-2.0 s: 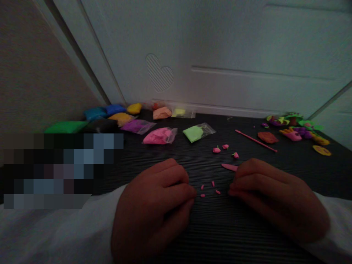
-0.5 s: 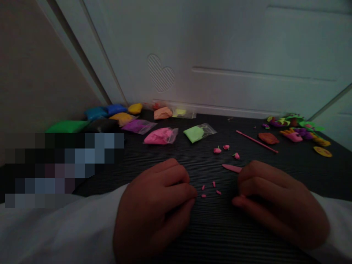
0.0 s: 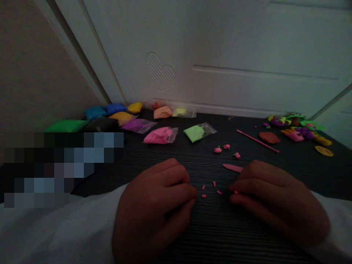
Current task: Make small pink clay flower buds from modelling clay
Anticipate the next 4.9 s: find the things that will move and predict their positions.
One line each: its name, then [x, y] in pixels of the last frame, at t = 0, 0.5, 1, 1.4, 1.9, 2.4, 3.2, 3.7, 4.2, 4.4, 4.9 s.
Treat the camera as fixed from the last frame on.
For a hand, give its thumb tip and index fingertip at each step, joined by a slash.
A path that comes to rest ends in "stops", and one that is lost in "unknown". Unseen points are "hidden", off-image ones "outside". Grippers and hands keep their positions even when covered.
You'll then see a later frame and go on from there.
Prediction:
tiny pink clay piece: [236, 192] [229, 184] hidden hidden hidden [229, 185] stops
right hand: [236, 198]/[229, 193] [234, 192]/[223, 180] [243, 198]/[225, 188] [242, 199]/[226, 189] [242, 198]/[227, 185] [243, 200]/[227, 189] [244, 194]/[226, 184] [239, 215]/[218, 195] [238, 222]/[217, 203] [239, 214]/[221, 196] [241, 217]/[223, 204]

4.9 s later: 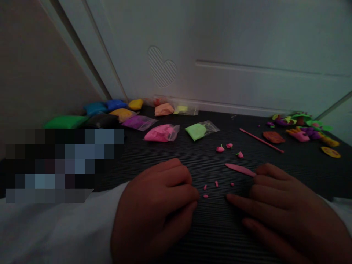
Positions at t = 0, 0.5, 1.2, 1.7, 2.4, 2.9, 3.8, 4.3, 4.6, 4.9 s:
right hand: [244, 219]/[226, 204] [245, 228]/[226, 214] [246, 210]/[227, 198] [245, 215]/[225, 198] [243, 225]/[221, 201] [250, 205]/[231, 194] [246, 209]/[226, 199] [246, 209]/[226, 199] [245, 213]/[223, 200] [248, 202]/[228, 191]

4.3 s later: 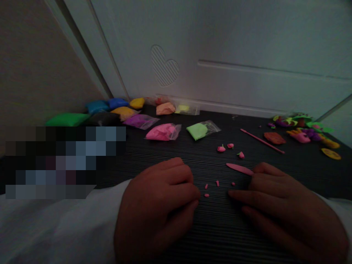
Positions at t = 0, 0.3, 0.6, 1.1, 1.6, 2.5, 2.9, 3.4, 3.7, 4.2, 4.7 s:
right hand: [247, 208]/[227, 199] [246, 212]/[224, 199] [249, 201]/[229, 190] [246, 213]/[223, 202] [245, 210]/[225, 197] [244, 212]/[223, 195] [244, 214]/[223, 195] [245, 218]/[226, 205] [242, 217]/[223, 198] [244, 215]/[225, 197] [244, 214]/[226, 198]

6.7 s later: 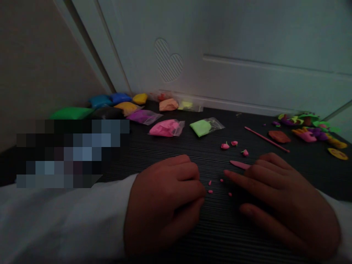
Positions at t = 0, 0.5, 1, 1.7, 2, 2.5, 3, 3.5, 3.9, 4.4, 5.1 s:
left hand: [199, 198]/[203, 204] [200, 198]/[203, 205] [200, 197]/[202, 204] [199, 199]/[204, 207] [198, 197]/[199, 207] [198, 194]/[206, 203] [199, 197]/[210, 203] [201, 193]/[211, 198] [201, 195]/[210, 200] [201, 193]/[210, 200] [197, 192]/[206, 201]
right hand: [241, 206]/[224, 179] [238, 211]/[219, 186] [237, 209]/[220, 184] [238, 209]/[221, 185] [234, 203]/[220, 182] [241, 199]/[224, 178] [246, 202]/[226, 183] [243, 209]/[222, 185] [242, 213]/[221, 187] [261, 190]/[241, 168] [236, 208]/[215, 198]

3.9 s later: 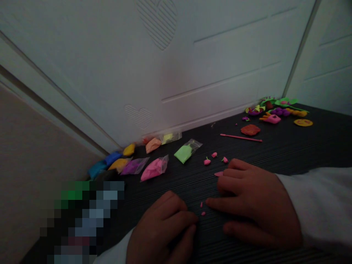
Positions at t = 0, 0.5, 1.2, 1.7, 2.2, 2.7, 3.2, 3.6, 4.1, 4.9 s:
left hand: [190, 224]/[200, 225] [189, 222]/[199, 225] [186, 224]/[196, 228] [186, 224]/[196, 230] [187, 225]/[197, 231] [188, 225]/[197, 232] [188, 225]/[197, 232] [186, 226]/[195, 232] [187, 225]/[198, 230] [187, 225]/[198, 230]
right hand: [227, 227]/[207, 207] [231, 199]/[209, 187] [222, 224]/[202, 222] [221, 224]/[205, 219] [223, 222]/[210, 224] [226, 239]/[209, 237] [223, 250]/[207, 239] [223, 220]/[209, 222] [225, 226]/[210, 228] [226, 230]/[206, 225]

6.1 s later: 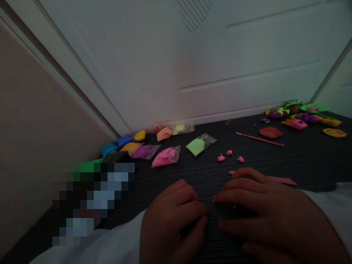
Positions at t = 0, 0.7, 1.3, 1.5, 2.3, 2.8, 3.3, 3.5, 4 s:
left hand: [201, 216]/[210, 223] [202, 217]/[210, 225] [202, 217]/[211, 224] [202, 215]/[211, 223] [209, 223]/[222, 201] [206, 219]/[216, 204] [210, 223]/[219, 206] [204, 211]/[212, 208] [204, 214]/[213, 200]
right hand: [241, 240]/[219, 232] [239, 237]/[219, 217] [241, 245]/[223, 234] [241, 240]/[219, 220] [242, 227]/[223, 226] [240, 226]/[224, 221] [240, 224]/[225, 222] [240, 222]/[225, 222] [242, 220]/[225, 221]

